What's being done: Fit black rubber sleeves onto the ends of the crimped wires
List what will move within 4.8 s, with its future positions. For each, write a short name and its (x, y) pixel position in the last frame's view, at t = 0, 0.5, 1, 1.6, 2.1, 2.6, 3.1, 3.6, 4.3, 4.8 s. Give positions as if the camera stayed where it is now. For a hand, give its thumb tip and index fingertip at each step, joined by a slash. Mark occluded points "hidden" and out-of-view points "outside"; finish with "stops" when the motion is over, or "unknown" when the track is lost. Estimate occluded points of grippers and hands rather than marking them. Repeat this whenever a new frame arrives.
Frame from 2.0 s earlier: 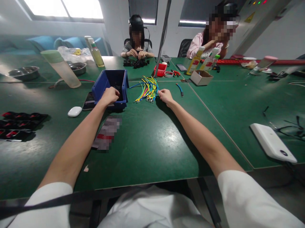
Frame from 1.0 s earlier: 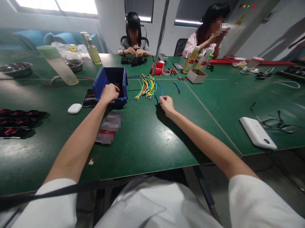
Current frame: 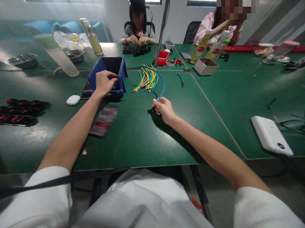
blue crimped wire: (161, 75) (162, 68) (162, 70) (157, 68) (162, 73) (164, 77) (161, 76) (160, 69) stops
black rubber sleeve: hidden (125, 91) (144, 127) (140, 122) stops
left hand: (117, 79)/(117, 77) (129, 93)/(129, 90) (149, 128)/(150, 126) (144, 124)/(146, 121) stops
right hand: (152, 100)/(157, 102) (151, 100)/(155, 102) (150, 99)/(154, 102) (147, 103)/(153, 104) (152, 106)/(156, 108) (152, 107)/(156, 109) (150, 109)/(154, 110) (149, 111)/(152, 112) (148, 113)/(151, 114) (147, 114)/(151, 114)

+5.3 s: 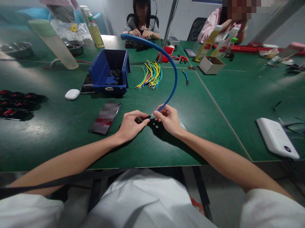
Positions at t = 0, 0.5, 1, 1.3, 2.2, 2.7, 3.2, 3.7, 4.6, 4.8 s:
blue crimped wire: (173, 62) (176, 61) (177, 61) (178, 63) (191, 85) (199, 102) (201, 109) (201, 105) (197, 118) (197, 117)
left hand: (150, 119)/(150, 118) (150, 120)/(150, 118) (150, 120)/(150, 118) (150, 120)/(150, 118) (152, 119)/(150, 117) (149, 116)/(147, 114) stops
right hand: (153, 112)/(156, 112) (153, 112)/(156, 112) (152, 112)/(155, 113) (151, 114)/(153, 114) (151, 115)/(152, 116) (160, 105)/(158, 107) (162, 102)/(158, 106) (160, 103)/(157, 108) (158, 105)/(155, 108) (158, 106)/(155, 109)

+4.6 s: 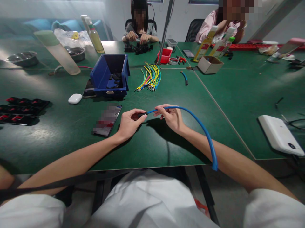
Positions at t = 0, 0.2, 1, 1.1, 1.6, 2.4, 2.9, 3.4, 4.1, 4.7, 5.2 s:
blue crimped wire: (195, 117) (196, 117) (196, 110) (196, 110) (196, 112) (196, 111) (195, 110) (192, 96) (173, 92) stops
black rubber sleeve: (142, 114) (143, 115) (145, 116) (145, 115) (145, 116) (145, 115) (146, 116) (147, 117) (150, 119) stops
left hand: (148, 116)/(146, 113) (148, 117)/(147, 114) (149, 120)/(150, 113) (149, 119)/(150, 113) (149, 119)/(150, 113) (149, 120)/(150, 114) (149, 120)/(151, 114) (146, 121)/(152, 115) (153, 122)/(156, 121) (156, 125)/(159, 121) (155, 124)/(158, 120)
right hand: (157, 106)/(155, 109) (157, 107)/(155, 110) (158, 105)/(155, 111) (158, 105)/(155, 111) (157, 106)/(155, 111) (158, 106)/(155, 111) (158, 106)/(156, 111) (157, 105)/(157, 112) (160, 103)/(161, 105) stops

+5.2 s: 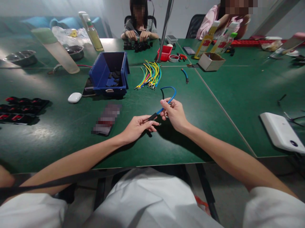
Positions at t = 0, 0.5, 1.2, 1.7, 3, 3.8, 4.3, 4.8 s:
blue crimped wire: (175, 91) (172, 93) (169, 85) (164, 79) (171, 84) (173, 81) (180, 77) (186, 73)
black rubber sleeve: (152, 117) (151, 118) (152, 118) (150, 118) (154, 113) (157, 109) (162, 104) (167, 99)
dark smartphone: (106, 119) (106, 119) (106, 119) (106, 119) (103, 117) (92, 115) (86, 119) (86, 119)
left hand: (156, 122)/(158, 119) (152, 122)/(156, 117) (148, 123)/(153, 115) (146, 123)/(151, 115) (111, 114)/(99, 100) (108, 109)/(96, 98) (157, 115)/(155, 114) (157, 115)/(156, 114)
right hand: (160, 100)/(162, 104) (158, 102)/(158, 101) (157, 104)/(158, 99) (151, 113)/(156, 106) (156, 108)/(161, 103) (159, 104)/(163, 97) unknown

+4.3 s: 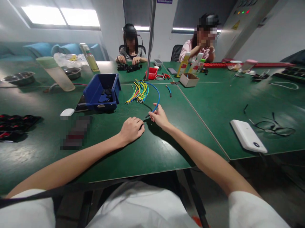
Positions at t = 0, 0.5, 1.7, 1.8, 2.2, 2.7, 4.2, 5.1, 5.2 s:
blue crimped wire: (160, 93) (165, 90) (173, 84) (174, 84) (175, 87) (174, 88) (174, 89) stops
black rubber sleeve: (148, 116) (153, 112) (164, 96) (164, 96) (167, 99) (170, 100) hidden hidden hidden
left hand: (143, 126)/(142, 126) (143, 126)/(143, 126) (143, 126)/(142, 125) (143, 125)/(142, 125) (143, 125)/(142, 125) (143, 125)/(142, 126) (109, 100)/(109, 104) (108, 97)/(108, 96) (108, 97)/(108, 95)

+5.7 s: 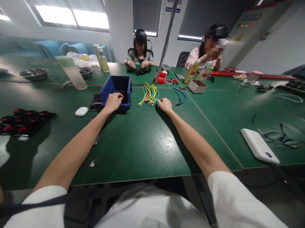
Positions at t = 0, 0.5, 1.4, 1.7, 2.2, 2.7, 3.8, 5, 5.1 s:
blue crimped wire: hidden hidden (161, 92) (161, 92) (159, 93) (157, 92) (164, 92) (177, 106) (177, 105)
right hand: (157, 100)/(159, 104) (155, 101)/(158, 104) (160, 97)/(162, 100) (161, 97)/(161, 100) (161, 99)/(160, 103) (158, 98)/(159, 102) (161, 98)/(161, 104) (160, 114)/(163, 115) (161, 113)/(162, 115)

